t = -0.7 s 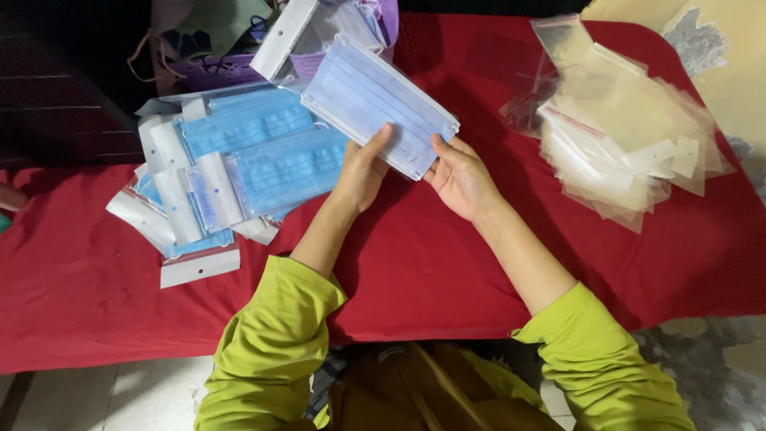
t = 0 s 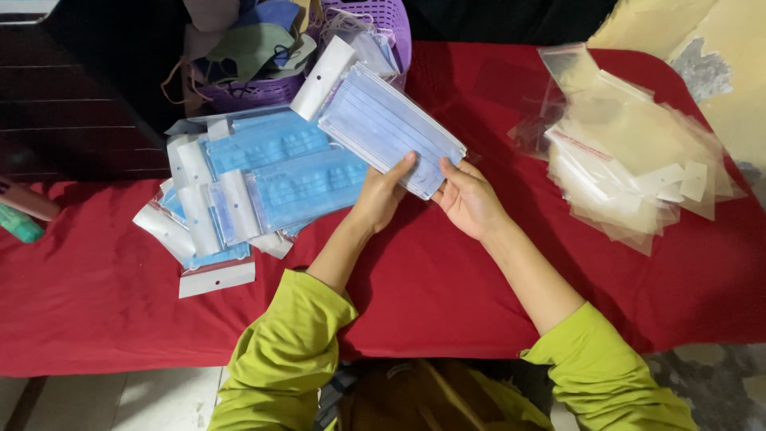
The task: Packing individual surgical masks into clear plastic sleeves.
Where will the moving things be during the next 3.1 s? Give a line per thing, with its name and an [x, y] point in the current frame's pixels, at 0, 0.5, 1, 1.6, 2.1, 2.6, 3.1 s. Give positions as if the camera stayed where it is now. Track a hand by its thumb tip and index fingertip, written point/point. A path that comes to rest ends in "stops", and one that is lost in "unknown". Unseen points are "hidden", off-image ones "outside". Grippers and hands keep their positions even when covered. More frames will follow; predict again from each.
lavender mask in clear plastic sleeve: [382, 122] [341, 118] [293, 145] [296, 169] stops
loose pale lavender surgical mask: [371, 51] [371, 51] [371, 51] [371, 51] [372, 45] [384, 46] [435, 159]
left hand: [420, 147]/[412, 133] [390, 143]/[381, 144] [364, 136]/[350, 136] [376, 89]/[380, 76] [388, 69]/[385, 73] outside [488, 199]/[492, 207]
right hand: [442, 154]/[426, 145] [446, 161]/[435, 148] [442, 165]/[432, 155] [448, 164]/[443, 158] [449, 161]/[443, 159] [449, 157]/[443, 154] [470, 134]/[440, 162]

